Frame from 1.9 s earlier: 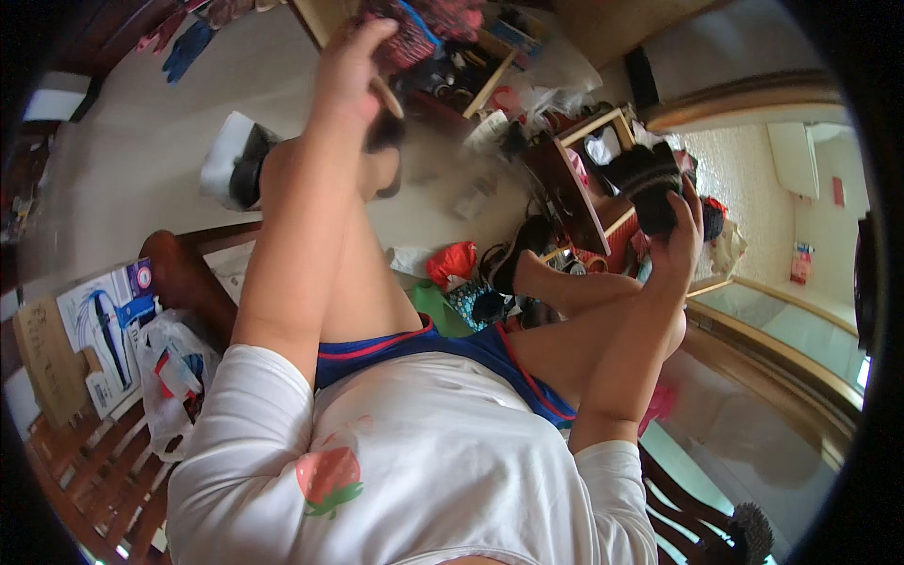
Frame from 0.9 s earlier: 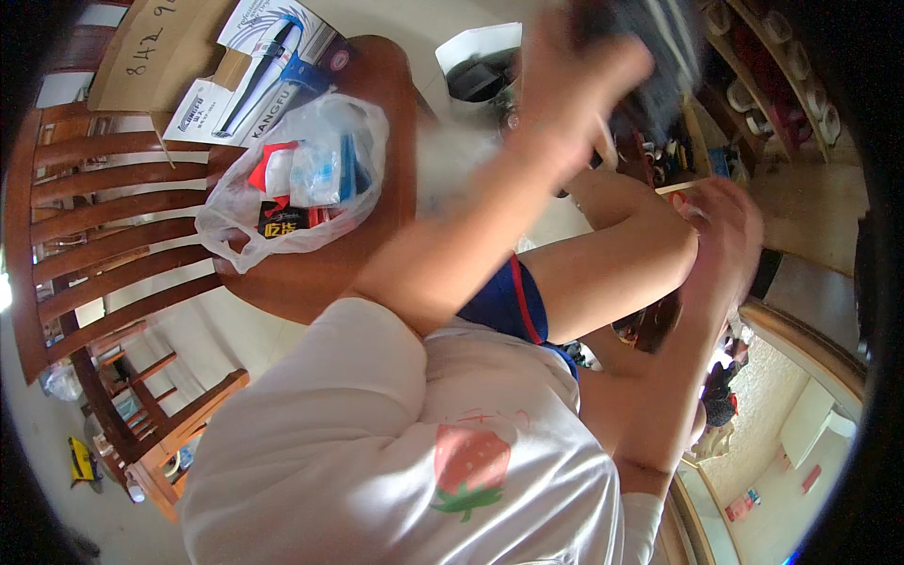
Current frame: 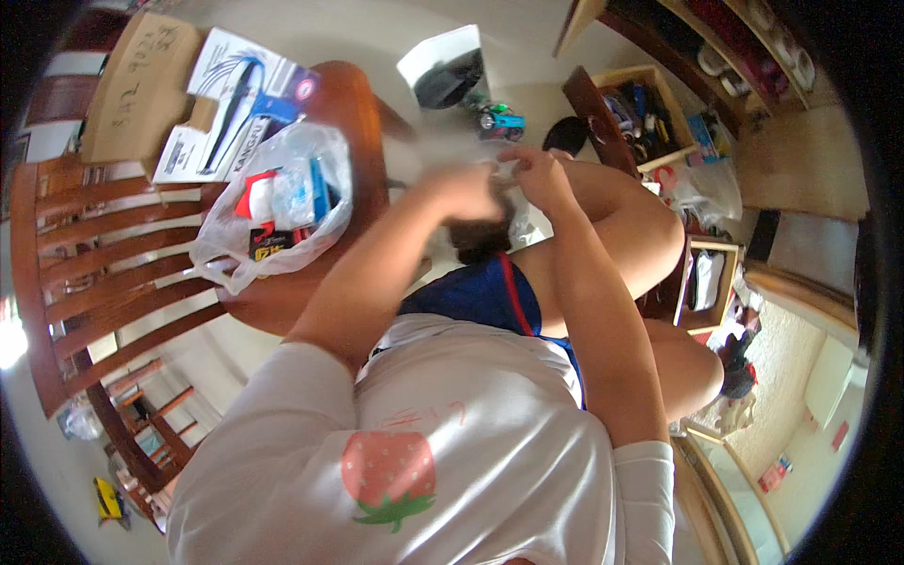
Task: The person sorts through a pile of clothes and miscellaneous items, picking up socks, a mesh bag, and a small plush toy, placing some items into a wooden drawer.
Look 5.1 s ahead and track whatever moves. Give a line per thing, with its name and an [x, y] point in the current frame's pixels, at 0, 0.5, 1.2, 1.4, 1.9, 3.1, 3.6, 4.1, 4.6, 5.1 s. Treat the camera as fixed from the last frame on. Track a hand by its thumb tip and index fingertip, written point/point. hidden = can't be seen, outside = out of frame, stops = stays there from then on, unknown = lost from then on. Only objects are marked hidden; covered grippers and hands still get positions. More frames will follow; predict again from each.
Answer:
bundle of patterned knit gloves: [477, 243] [500, 223] hidden hidden hidden hidden hidden hidden hidden hidden
dark striped knit socks: [483, 226] [497, 209] hidden hidden hidden hidden hidden hidden hidden hidden
clear plastic bag: [501, 219] [491, 198] [500, 193] [475, 204] [468, 136] hidden hidden hidden hidden hidden
brown gloves with orange trim: hidden hidden hidden hidden hidden [571, 361] [569, 358] [668, 404] [695, 340] [695, 354]
white foam net sleeve: hidden hidden hidden hidden hidden [545, 384] [545, 384] [545, 384] [522, 377] [534, 385]
left hand: [495, 217]/[495, 176] [517, 191]/[501, 188] [490, 165]/[479, 151] [475, 145]/[476, 133] [479, 137]/[486, 122] [592, 273]/[591, 269] [593, 320]/[590, 315] [685, 406]/[696, 395] [714, 361]/[718, 352] [710, 374]/[713, 367]
right hand: [528, 168]/[512, 153] [522, 171]/[518, 153] [545, 172]/[548, 165] [541, 176]/[543, 164] [721, 433]/[728, 425] [556, 383]/[559, 378] [583, 377]/[593, 382] [666, 432]/[685, 429] [505, 386]/[505, 382] [536, 371]/[543, 373]

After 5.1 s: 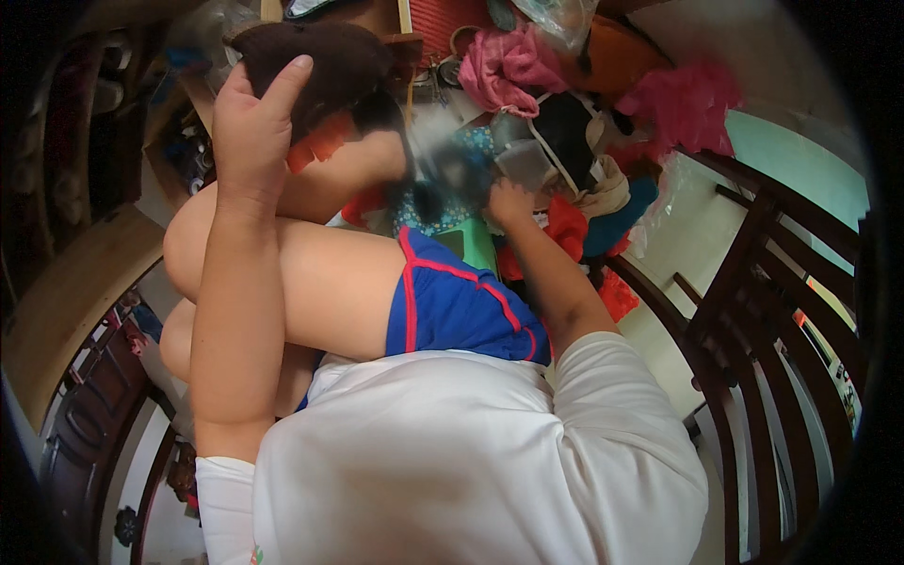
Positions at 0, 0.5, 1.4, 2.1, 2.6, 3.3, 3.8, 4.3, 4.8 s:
brown gloves with orange trim: [314, 78] [342, 78] [372, 119] [376, 108] [389, 128] [353, 118] [328, 110] [312, 109] [305, 108]
mustard knit glove: hidden [537, 137] [445, 130] [437, 108] [439, 112] [395, 75] [358, 56] [348, 52] [342, 61]
red plastic bag: [558, 229] [558, 229] [558, 229] [558, 229] [558, 229] [558, 229] [495, 235] [595, 292] [589, 178]
gray mesh bag: [525, 164] [525, 164] hidden hidden hidden [514, 152] [538, 194] stops
white foam net sleeve: [497, 219] [507, 203] [507, 203] [507, 203] [507, 203] [507, 203] [507, 203] [507, 203] hidden
left hand: [303, 59]/[302, 44] [327, 67]/[333, 48] [410, 120]/[410, 105] [406, 120]/[407, 92] [398, 104]/[412, 87] [359, 86]/[359, 70] [320, 73]/[324, 53] [305, 66]/[312, 52] [308, 73]/[309, 61]
right hand: [488, 202]/[495, 188] [553, 142]/[547, 115] [496, 111]/[488, 91] [456, 131]/[481, 112] [477, 127]/[493, 121] [538, 150]/[546, 141] [499, 248]/[498, 231] [619, 270]/[624, 252] [606, 179]/[619, 162]

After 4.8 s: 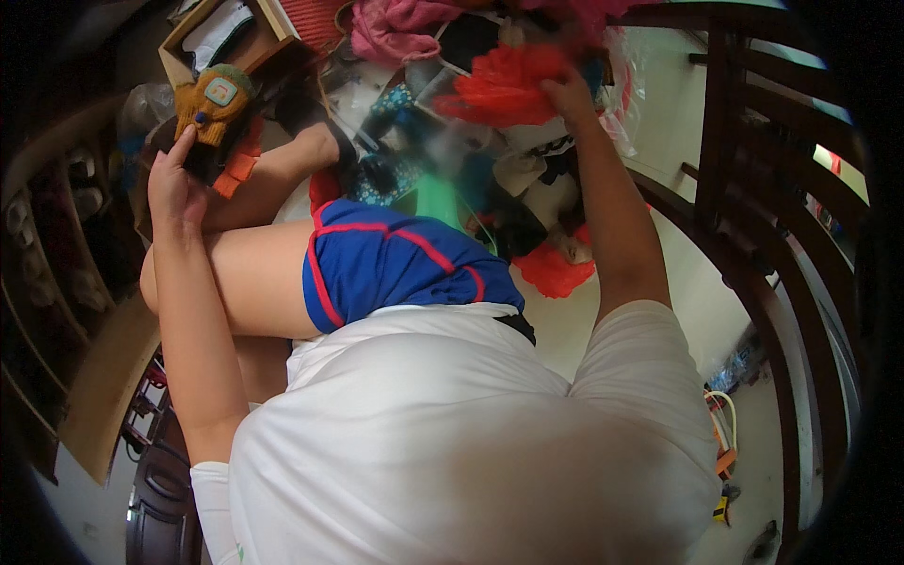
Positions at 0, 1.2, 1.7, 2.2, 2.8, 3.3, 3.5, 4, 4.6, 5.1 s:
brown gloves with orange trim: [212, 148] [210, 146] [214, 135] [209, 139] [211, 139] [251, 112] [233, 127] [266, 103] [303, 198] hidden
mustard knit glove: [215, 102] [218, 97] [221, 88] [221, 92] [227, 90] [275, 63] [262, 78] [342, 70] [345, 58] [116, 249]
mustard knit glove: hidden hidden hidden hidden hidden hidden hidden hidden [297, 78] [153, 279]
red plastic bag: [506, 85] [395, 94] stops
gray mesh bag: [455, 113] [455, 113] [455, 113] [455, 113] [427, 162] [414, 157] [414, 157] [414, 157] [414, 157] hidden
gray insole with black trim: [537, 137] [537, 137] [537, 137] [537, 137] [503, 128] [477, 160] [477, 160] [477, 160] [477, 160] hidden
left hand: [190, 127]/[193, 116] [194, 119]/[195, 112] [204, 105]/[208, 98] [193, 114]/[195, 107] [198, 115]/[197, 105] [217, 106]/[219, 93] [230, 97]/[232, 84] [289, 91]/[293, 63] [318, 145]/[298, 71] [134, 298]/[107, 274]
right hand: [541, 81]/[552, 61] [563, 224]/[564, 221] [555, 196]/[570, 187] [539, 183]/[545, 166] [458, 173]/[454, 164] [569, 66]/[573, 58] [576, 65]/[586, 67] [373, 61]/[366, 14] [349, 59]/[343, 15] [133, 189]/[125, 170]

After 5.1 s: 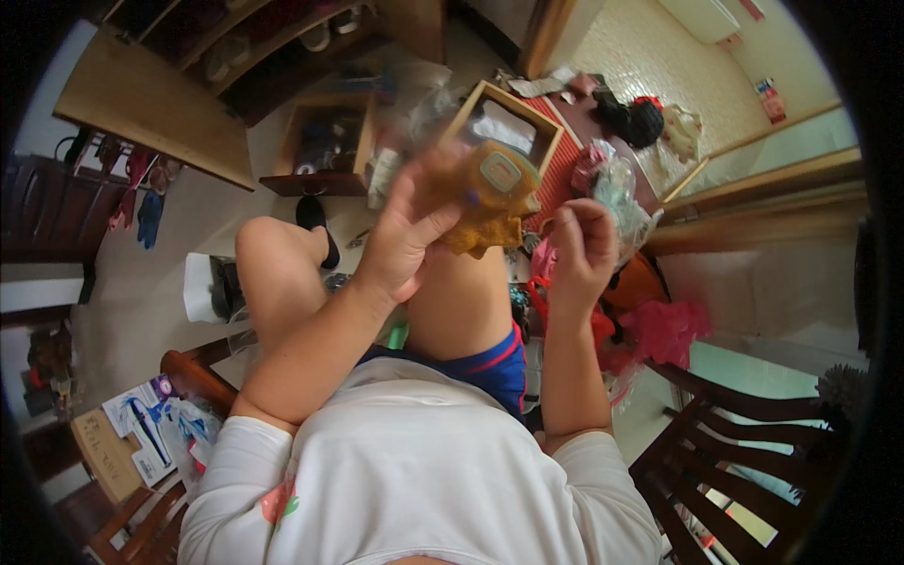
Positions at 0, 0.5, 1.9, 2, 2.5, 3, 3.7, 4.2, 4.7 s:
mustard knit glove: [492, 184] [416, 201] [329, 206] [336, 202] [343, 203] [357, 277] [291, 287] stops
mustard knit glove: [483, 232] [398, 211] [365, 249] [367, 241] [384, 233] [391, 197] [352, 191] [310, 205] [294, 217]
left hand: [459, 209]/[444, 158] [404, 239]/[386, 199] [332, 223]/[347, 211] [323, 221]/[341, 208] [342, 227]/[352, 222] [373, 298]/[366, 291] [328, 252]/[327, 223] [328, 272]/[328, 193] [246, 255]/[311, 195]
right hand: [558, 216]/[567, 206] [438, 219]/[453, 186] [377, 200]/[387, 165] [403, 209]/[411, 185] [396, 227]/[394, 215] [412, 207]/[412, 199] [354, 221]/[355, 212] [330, 268]/[314, 244] [322, 274]/[321, 247]

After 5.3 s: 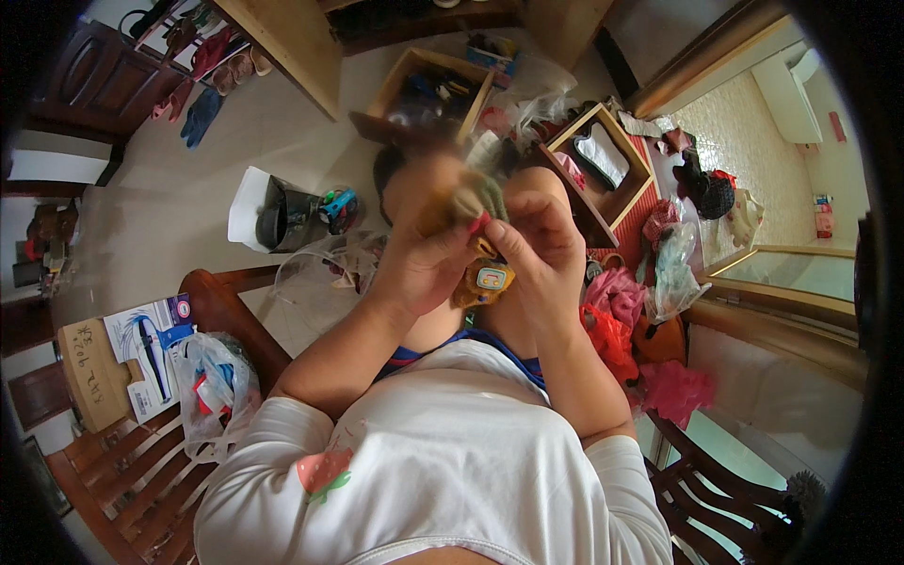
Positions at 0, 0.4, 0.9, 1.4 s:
mustard knit glove: [483, 280] [483, 280] [483, 280] [496, 246]
mustard knit glove: [459, 205] [479, 229] [446, 195] [419, 185]
left hand: [458, 226]/[474, 188] [457, 229]/[498, 201] [430, 208]/[446, 182] [399, 229]/[434, 188]
right hand: [494, 227]/[505, 207] [504, 212]/[516, 195] [507, 216]/[516, 197] [522, 239]/[527, 219]

